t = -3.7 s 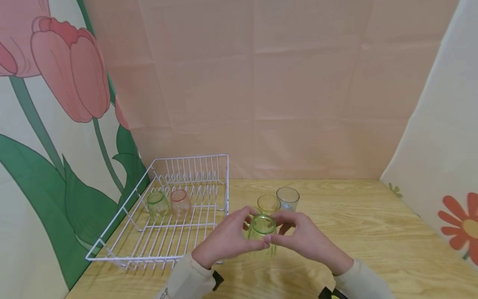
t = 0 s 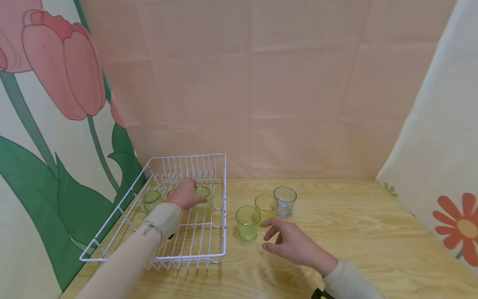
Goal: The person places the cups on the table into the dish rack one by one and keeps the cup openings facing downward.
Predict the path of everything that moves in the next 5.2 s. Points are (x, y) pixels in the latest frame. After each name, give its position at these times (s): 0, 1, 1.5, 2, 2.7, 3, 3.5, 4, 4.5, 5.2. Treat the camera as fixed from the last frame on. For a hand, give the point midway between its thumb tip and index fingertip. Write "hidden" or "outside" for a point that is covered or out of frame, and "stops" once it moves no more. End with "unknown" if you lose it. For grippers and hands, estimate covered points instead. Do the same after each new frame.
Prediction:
left hand: (214, 195) (211, 197) (211, 200) (219, 195) (231, 211) (234, 213) (233, 212) (237, 212) (241, 213) (252, 212)
right hand: (272, 235) (275, 231) (275, 225) (271, 221) (269, 220) (269, 218) (270, 218) stops

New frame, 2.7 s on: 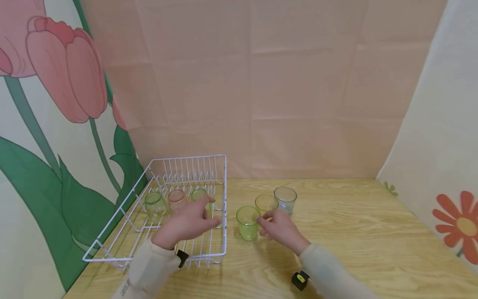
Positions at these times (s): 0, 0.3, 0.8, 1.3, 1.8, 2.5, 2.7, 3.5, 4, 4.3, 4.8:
left hand: (232, 211) (234, 213) (234, 212) (238, 212) (242, 212) (252, 212) (254, 213) (257, 216) (259, 224) (260, 217) (256, 217)

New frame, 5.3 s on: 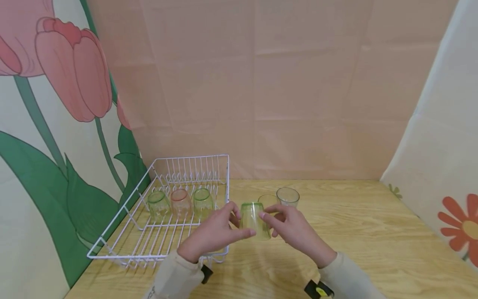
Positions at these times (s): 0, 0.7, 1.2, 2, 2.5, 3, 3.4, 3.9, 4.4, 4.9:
green translucent cup: (253, 220) (253, 224) (252, 224) (250, 226) (249, 223) (236, 217) (211, 209) (184, 205) (165, 208) (153, 220)
left hand: (260, 226) (258, 221) (259, 215) (263, 217) (262, 218) (247, 211) (221, 201) (194, 199) (175, 207) (160, 217)
right hand: (273, 212) (272, 217) (270, 219) (267, 223) (265, 221) (268, 222) (271, 220) stops

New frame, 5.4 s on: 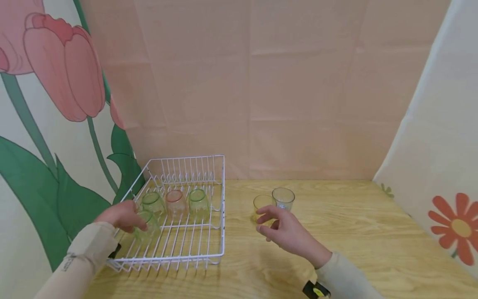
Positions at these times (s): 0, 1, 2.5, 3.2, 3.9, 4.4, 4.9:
yellow translucent cup: (264, 207) (264, 211) (266, 219) (267, 223) (263, 221) (257, 222) (257, 221)
left hand: (152, 224) (154, 220) (153, 206) (203, 226) (238, 219) (258, 215) (262, 217)
right hand: (268, 220) (286, 212) (287, 211) (289, 217) (284, 216) (280, 218) (280, 216)

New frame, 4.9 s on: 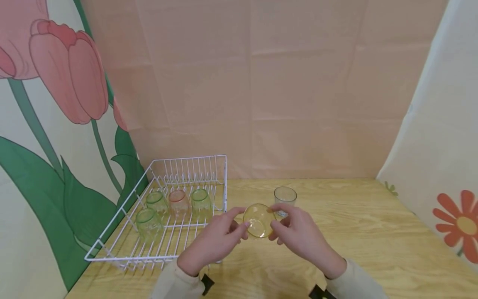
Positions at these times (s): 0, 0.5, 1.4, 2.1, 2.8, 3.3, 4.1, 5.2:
yellow translucent cup: (258, 220) (262, 225) (258, 227) (257, 223) (259, 225) (259, 226) (254, 228) (247, 230)
right hand: (281, 215) (281, 206) (276, 212) (276, 211) (274, 219) (274, 221) (268, 228) (265, 234)

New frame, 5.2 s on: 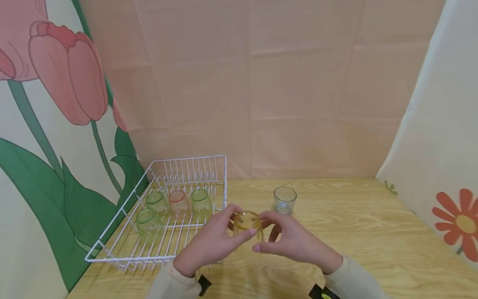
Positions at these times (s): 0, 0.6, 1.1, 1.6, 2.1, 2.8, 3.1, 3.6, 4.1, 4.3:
yellow translucent cup: (247, 229) (234, 217) (206, 206) (184, 201) (176, 207) (176, 221) stops
left hand: (263, 222) (247, 210) (219, 196) (197, 192) (185, 204) (186, 219) stops
right hand: (265, 234) (267, 233) (268, 230) (269, 230) (270, 230) (270, 230) (270, 231) (271, 231) (277, 226) (280, 221)

